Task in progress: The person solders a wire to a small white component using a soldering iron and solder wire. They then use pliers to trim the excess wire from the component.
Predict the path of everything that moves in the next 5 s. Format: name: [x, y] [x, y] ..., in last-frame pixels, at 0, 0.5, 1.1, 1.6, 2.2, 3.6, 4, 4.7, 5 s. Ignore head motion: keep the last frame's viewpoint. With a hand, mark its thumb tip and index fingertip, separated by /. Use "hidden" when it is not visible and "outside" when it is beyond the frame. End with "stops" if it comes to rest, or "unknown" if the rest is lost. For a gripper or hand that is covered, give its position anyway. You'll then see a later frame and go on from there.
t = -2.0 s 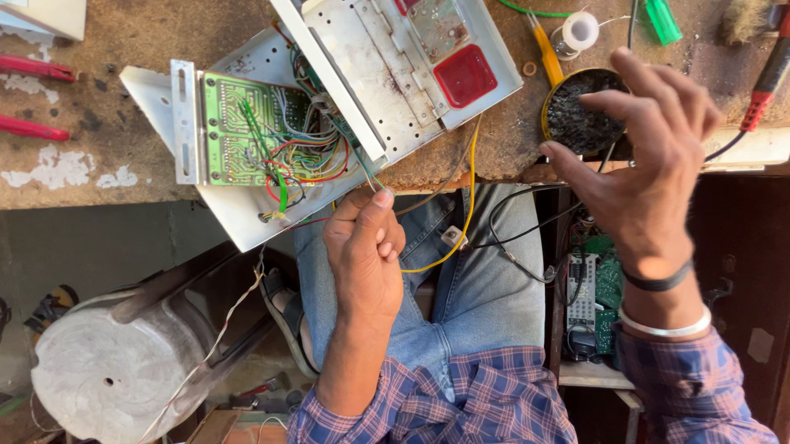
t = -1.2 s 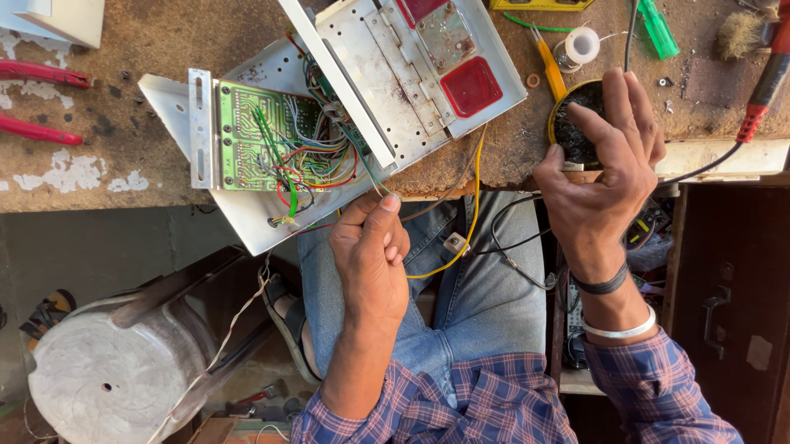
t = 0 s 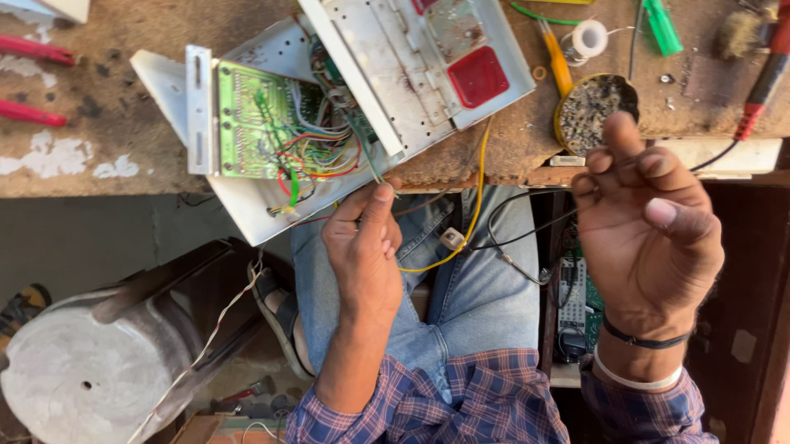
red-handled soldering iron: [780, 52] [780, 52] [780, 52] [780, 52] [780, 52] hidden hidden outside outside
green and white wire pair: [368, 159] [364, 158] [364, 156] [361, 157] [368, 160] [371, 156] [374, 162] [383, 167] [383, 167]
left hand: [383, 190]/[396, 185] [378, 190]/[390, 187] [380, 189]/[390, 190] [379, 191]/[391, 190] [383, 192]/[395, 188] [385, 192]/[402, 193] [383, 195]/[400, 187] [576, 182]/[589, 154] [617, 25]/outside
right hand: [656, 215]/[646, 184] [586, 132]/[629, 101] [556, 132]/[569, 119] [551, 137]/[570, 128] [552, 150]/[575, 124] [414, 211]/[421, 189] [631, 172]/[630, 149] outside outside

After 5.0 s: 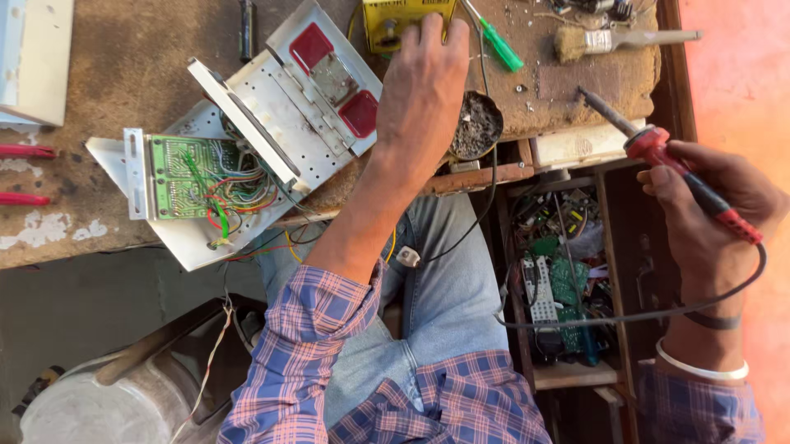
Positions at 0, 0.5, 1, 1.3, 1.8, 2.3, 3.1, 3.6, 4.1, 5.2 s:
red-handled soldering iron: [658, 152] [649, 139] [676, 127] [668, 140] [500, 245] [446, 256] [443, 261] [443, 262] [444, 263] [447, 234]
white spool of solder wire: [441, 69] [450, 66] [460, 63] [449, 67] [321, 322] [291, 336] [293, 332] [295, 333] [299, 329] hidden
green and white wire pair: [288, 197] [288, 197] [288, 197] [288, 197] [288, 197] [288, 197] [288, 197] [288, 197] [288, 197] [296, 213]
left hand: [445, 57]/[448, 32] [441, 71]/[451, 40] [463, 78]/[456, 58] [465, 75]/[450, 41] [303, 326]/[314, 305] [306, 312]/[287, 288] [313, 295]/[272, 278] [315, 295]/[275, 280] [320, 292]/[277, 277] [315, 237]/[325, 233]
right hand: [662, 161]/[678, 147] [634, 165]/[644, 139] [649, 156]/[656, 130] [656, 163]/[663, 146] [547, 244]/[521, 239] [493, 248]/[469, 251] [494, 256]/[472, 257] [495, 258]/[475, 256] [494, 259]/[475, 256] [490, 258]/[499, 232]

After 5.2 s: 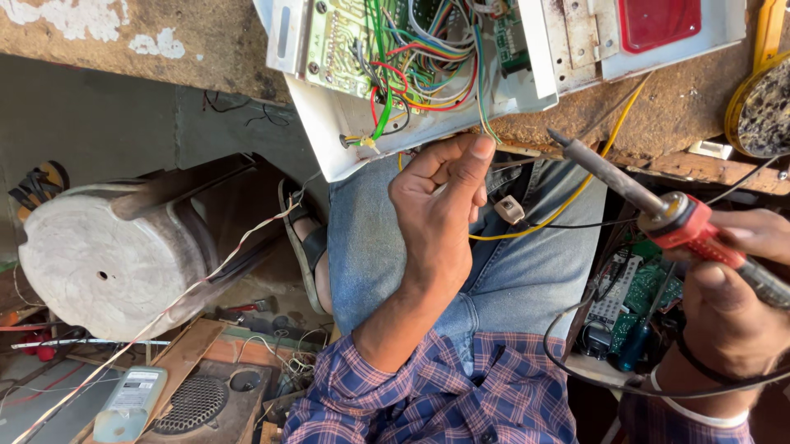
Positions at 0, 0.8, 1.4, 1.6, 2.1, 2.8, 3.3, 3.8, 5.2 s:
red-handled soldering iron: [689, 229] [666, 238] outside outside outside [684, 253] [627, 259] [621, 254] outside
white spool of solder wire: hidden [429, 193] [518, 152] [553, 136] [656, 90] stops
green and white wire pair: [481, 105] [474, 114] [478, 84] [478, 84] [478, 84] [476, 95] [476, 93] [475, 93] [476, 111]
left hand: [483, 150]/[486, 148] [468, 159]/[472, 155] [714, 91]/[763, 28] [703, 106]/[737, 57] [586, 174]/[612, 152] [477, 132]/[481, 118] [485, 134]/[486, 129] [486, 134]/[486, 127] [505, 217]/[507, 200]
right hand: [700, 276]/[721, 247] [682, 277]/[697, 261] outside outside outside [696, 297]/[718, 276] [630, 307]/[656, 282] [616, 297]/[642, 274] outside

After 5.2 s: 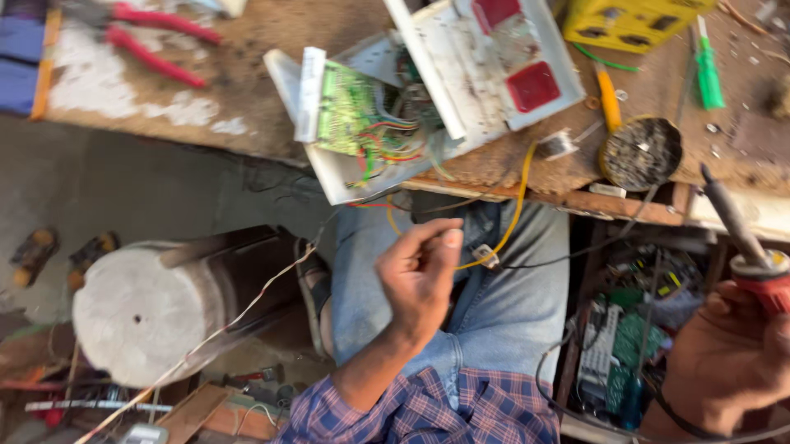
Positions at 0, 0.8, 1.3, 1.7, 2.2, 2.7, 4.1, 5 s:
red-handled soldering iron: [768, 284] outside outside [787, 321] [726, 314] [688, 293] [543, 232] [563, 232]
small potentiometer with white shaft: hidden hidden [687, 161] [528, 255] [447, 277] [433, 230] [474, 241] [490, 237]
left hand: [455, 235]/[457, 225] [575, 100]/[573, 86] [664, 177]/[700, 124] [506, 238]/[523, 219] [434, 288]/[442, 254] [418, 236]/[426, 220] [470, 250]/[472, 226] [437, 193]/[443, 193]
right hand: [783, 333]/[762, 301] outside outside outside [738, 363]/[719, 327] [697, 337]/[683, 311] [485, 256]/[523, 272] [508, 255]/[551, 269]

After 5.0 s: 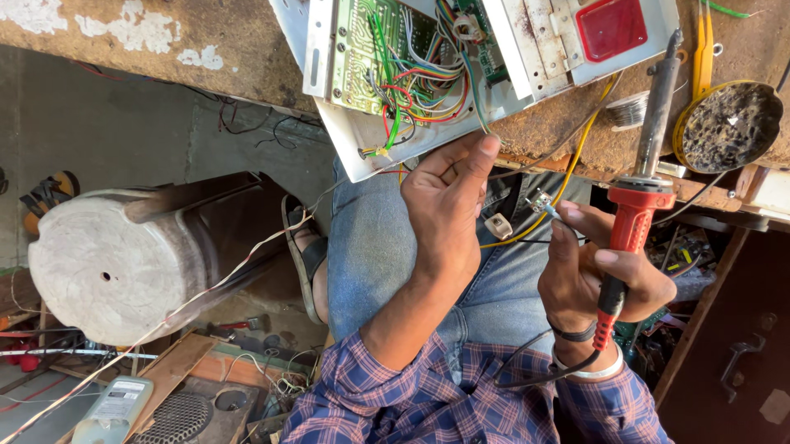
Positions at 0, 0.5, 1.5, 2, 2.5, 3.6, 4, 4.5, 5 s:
red-handled soldering iron: [638, 207] [615, 181] [614, 161] [610, 156] [617, 160] [607, 160] [611, 160] [717, 231] [610, 159]
small potentiometer with white shaft: [542, 203] [530, 179] [524, 160] stops
green and white wire pair: [476, 102] [477, 110] [491, 111] stops
left hand: [487, 145]/[491, 146] [486, 155]/[493, 154] [500, 156]/[515, 137] [502, 158]/[519, 141] [500, 159]/[515, 138] stops
right hand: [559, 227]/[617, 249] [542, 201]/[589, 224] [534, 184]/[593, 207] [531, 184]/[594, 199] [532, 197]/[597, 208] [535, 189]/[594, 206] [533, 203]/[601, 211] [648, 285]/[679, 269] [534, 179]/[583, 207]

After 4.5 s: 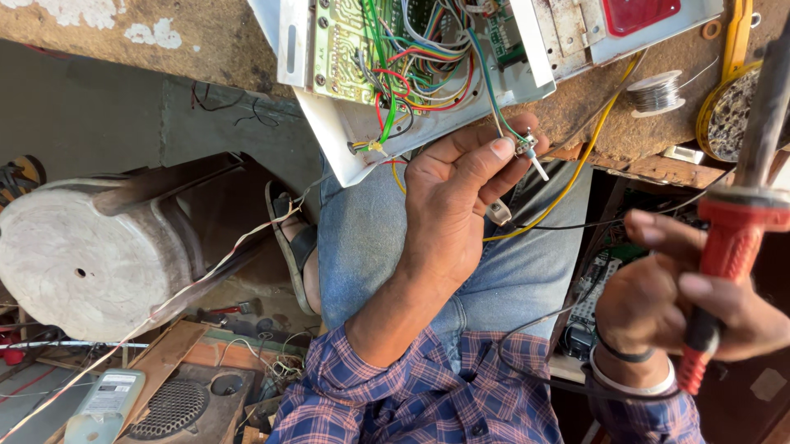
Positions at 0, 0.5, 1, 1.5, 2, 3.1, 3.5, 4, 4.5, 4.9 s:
red-handled soldering iron: [741, 227] [624, 148] [641, 151] [657, 151] [636, 135] [738, 274] [664, 305] [659, 290] [661, 286] [673, 292]
small potentiometer with white shaft: [528, 148] [532, 149] [544, 150] [556, 153] [539, 144] stops
left hand: [499, 146]/[518, 129] [497, 145]/[511, 126] [508, 137]/[511, 125] [509, 134]/[518, 120] [513, 140]/[526, 116] [521, 143]/[536, 131] stops
right hand: [662, 285]/[695, 267] [538, 169]/[594, 202] [550, 174]/[605, 203] [560, 173]/[619, 202] [540, 159]/[602, 188] [719, 349]/[708, 302] [685, 372]/[691, 326] [676, 363]/[678, 311] [682, 358]/[693, 309] [689, 368]/[705, 316]

